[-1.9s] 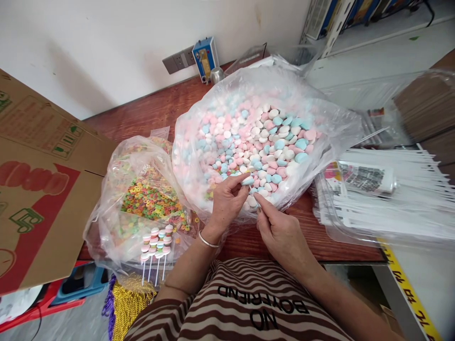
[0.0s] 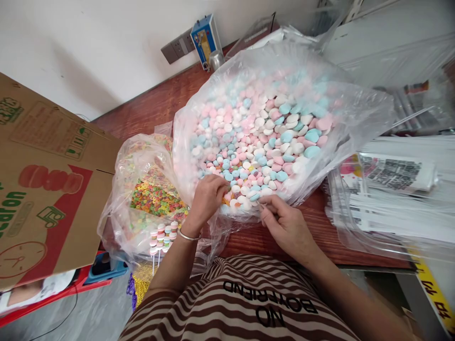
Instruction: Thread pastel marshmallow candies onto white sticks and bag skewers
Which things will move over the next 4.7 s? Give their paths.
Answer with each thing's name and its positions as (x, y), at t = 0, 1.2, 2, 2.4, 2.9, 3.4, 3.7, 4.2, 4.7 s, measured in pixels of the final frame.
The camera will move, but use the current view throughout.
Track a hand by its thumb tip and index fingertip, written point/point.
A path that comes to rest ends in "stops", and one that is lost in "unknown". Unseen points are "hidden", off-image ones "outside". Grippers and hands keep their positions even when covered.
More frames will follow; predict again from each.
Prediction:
white candy skewer stick: (259, 203) (248, 205) (246, 207) (248, 210) (267, 199) (261, 201) (256, 207) (254, 209) (254, 210)
large blue marshmallow: (255, 197) (243, 199) (242, 202) (244, 205) (265, 195) (259, 197) (254, 201) (252, 203) (251, 204)
yellow-green gummy ring: hidden hidden (231, 194) (239, 200) (258, 185) (251, 189) (246, 194) stops
left hand: (226, 186)/(231, 188) (220, 185)/(221, 187) (234, 193)/(229, 188) (236, 202)/(230, 173) (232, 188)/(235, 181) (236, 188)/(235, 178) (238, 189)/(236, 177) (238, 187)/(234, 177) (240, 190)/(238, 181)
right hand: (261, 207)/(259, 208) (250, 209)/(247, 211) (250, 211)/(246, 214) (250, 214)/(251, 225) (265, 203)/(262, 209) (262, 206)/(258, 212) (258, 211)/(258, 220) (256, 214)/(259, 225) (255, 214)/(259, 228)

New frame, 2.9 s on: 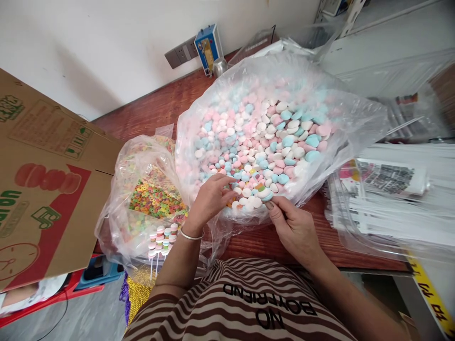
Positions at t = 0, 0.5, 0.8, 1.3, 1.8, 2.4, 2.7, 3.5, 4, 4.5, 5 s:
white candy skewer stick: (269, 201) (264, 203) (258, 209) (257, 211) (256, 212) (254, 210) (250, 202) (249, 208) (269, 198) (264, 203) (247, 216)
large blue marshmallow: (267, 197) (261, 200) (256, 203) (254, 206) (253, 206) (252, 204) (248, 198) (248, 206) (268, 195) (262, 199) (244, 212)
yellow-green gummy ring: (261, 188) (253, 191) (248, 196) (246, 197) (247, 198) (246, 196) (243, 192) hidden hidden hidden hidden
white marshmallow: hidden (234, 184) (237, 186) (236, 184) (239, 187) (241, 191) (245, 195) (246, 202) (267, 191) (260, 195) (242, 209)
left hand: (234, 190)/(237, 183) (238, 190)/(237, 180) (241, 191)/(238, 179) (241, 189)/(236, 179) (243, 192)/(240, 183) (245, 195)/(244, 186) (238, 194)/(234, 173) (227, 180)/(230, 180) (220, 190)/(225, 184) (220, 194)/(228, 195) (222, 197)/(221, 195)
right hand: (268, 205)/(264, 211) (264, 208)/(261, 214) (260, 213)/(260, 222) (259, 216)/(261, 227) (258, 216)/(261, 230) (255, 212)/(257, 226) (251, 206)/(253, 214) (252, 212)/(255, 221) (270, 205)/(270, 213) (266, 209)/(267, 219) (252, 220)/(252, 229)

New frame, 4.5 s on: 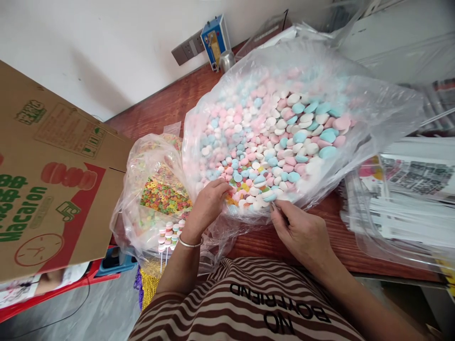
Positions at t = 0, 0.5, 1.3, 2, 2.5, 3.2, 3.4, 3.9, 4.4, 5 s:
white candy skewer stick: (272, 202) (254, 215) (253, 216) (274, 203) (274, 202) (266, 209) (266, 208) (259, 211) (255, 207) (315, 193)
large blue marshmallow: (270, 198) (251, 211) (250, 213) (273, 200) (272, 198) (263, 205) (264, 204) (258, 209) (252, 204) (314, 191)
white marshmallow: (268, 194) (249, 207) (248, 209) (270, 196) (270, 194) (261, 201) (261, 201) (255, 205) (251, 201) (312, 185)
orange gummy ring: hidden (229, 193) (237, 199) (267, 190) (267, 190) (257, 197) (258, 196) (253, 200) (250, 197) (310, 179)
left hand: (226, 192)/(234, 194) (229, 195)/(228, 193) (238, 199)/(237, 199) (241, 183)/(246, 182) (244, 188)/(245, 187) (249, 186)/(245, 184) (253, 185)/(251, 185) (245, 178)/(251, 184) (233, 181)/(248, 177) (256, 157)/(260, 159)
right hand: (274, 208)/(275, 218) (260, 219)/(260, 229) (256, 221)/(258, 234) (274, 208)/(275, 219) (274, 208)/(274, 217) (268, 214)/(271, 227) (267, 212)/(266, 224) (265, 216)/(261, 221) (259, 210)/(255, 215) (313, 198)/(306, 204)

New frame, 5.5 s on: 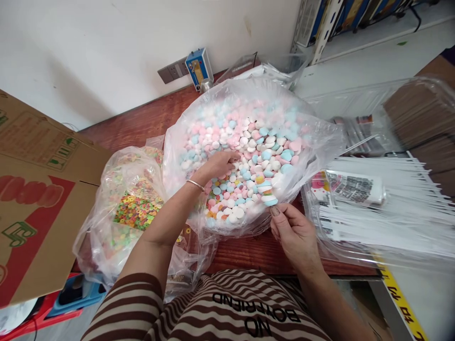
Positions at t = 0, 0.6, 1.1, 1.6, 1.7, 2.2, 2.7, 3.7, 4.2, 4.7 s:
white candy skewer stick: (273, 206) (266, 206) (257, 215) (256, 216) (256, 216) (252, 215) (240, 215) (222, 217) hidden hidden
large blue marshmallow: (272, 202) (264, 202) (254, 211) (254, 211) (254, 211) (251, 210) (241, 212) hidden hidden hidden
white marshmallow: (269, 198) (262, 199) (251, 209) (250, 210) (250, 210) (247, 208) (237, 211) hidden hidden hidden
orange gummy ring: (267, 193) (260, 194) (248, 205) (247, 205) (247, 205) (245, 203) (235, 207) hidden hidden hidden
small white marshmallow: hidden (241, 184) (234, 183) (234, 186) (235, 186) (239, 187) (231, 189) (214, 194) hidden hidden
right hand: (271, 210)/(269, 219) (267, 210)/(264, 219) (258, 220)/(257, 231) (256, 220)/(258, 233) (256, 220)/(259, 234) (250, 219)/(253, 232) (243, 223)/(240, 229) (222, 231)/(221, 232) (372, 207)/(361, 202) (404, 208)/(381, 207)

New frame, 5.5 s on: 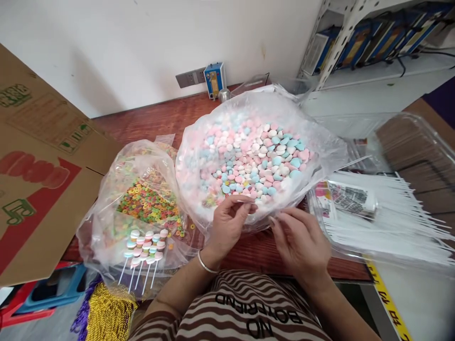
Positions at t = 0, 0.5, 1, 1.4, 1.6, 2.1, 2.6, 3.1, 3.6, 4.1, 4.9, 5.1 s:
white candy skewer stick: (267, 212) (308, 196) (287, 202) (287, 202) (286, 202) (259, 198) (256, 199) (258, 202) (261, 208) (256, 210) (252, 211) (249, 218)
pink marshmallow: hidden hidden hidden hidden hidden (247, 182) (249, 187) (255, 196) (258, 201) (254, 203) (249, 205) (245, 212)
left hand: (249, 206)/(250, 202) (242, 193)/(251, 189) (234, 177)/(237, 177) (238, 179)/(240, 184) (239, 180)/(242, 179) (254, 189)/(249, 179) (256, 194)/(254, 183) (252, 200)/(260, 191) (232, 195)/(237, 179) (224, 192)/(229, 187) (232, 203)/(234, 204) (232, 198)/(233, 196)
right hand: (275, 221)/(270, 217) (301, 206)/(295, 192) (287, 215)/(280, 206) (286, 217)/(278, 208) (285, 216)/(277, 208) (266, 217)/(259, 199) (264, 219)/(255, 202) (263, 219)/(255, 201) (258, 209)/(256, 216) (255, 211)/(253, 215) (252, 213)/(251, 219) (249, 219)/(247, 226)

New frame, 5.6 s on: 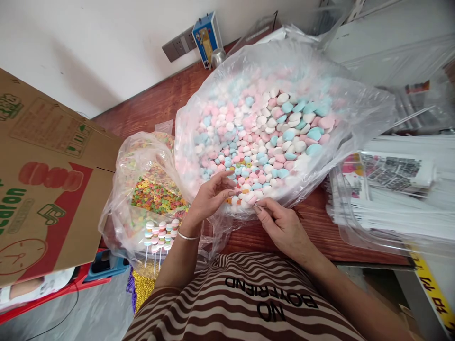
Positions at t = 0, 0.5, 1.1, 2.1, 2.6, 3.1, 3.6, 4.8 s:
white candy skewer stick: (257, 206) (255, 209) (253, 209) (267, 200) (265, 200) (258, 203) (255, 207) (252, 199)
pink marshmallow: (253, 200) (251, 203) (249, 203) (263, 194) (262, 194) (253, 196) (251, 201) (249, 194)
orange gummy ring: (231, 189) (227, 191) (242, 198) (257, 186) (257, 186) (247, 189) (245, 193) (246, 188)
left hand: (237, 194)/(239, 179) (227, 189)/(228, 192) (244, 199)/(233, 191) (223, 169)/(225, 170) (230, 177)/(235, 173) (241, 182)/(236, 173) (241, 182)/(234, 173) (241, 191)/(242, 173)
right hand: (256, 208)/(255, 216) (255, 213)/(253, 219) (254, 213)/(249, 217) (266, 205)/(261, 207) (266, 205)/(259, 207) (260, 208)/(254, 212) (258, 212)/(254, 220) (254, 201)/(258, 215)

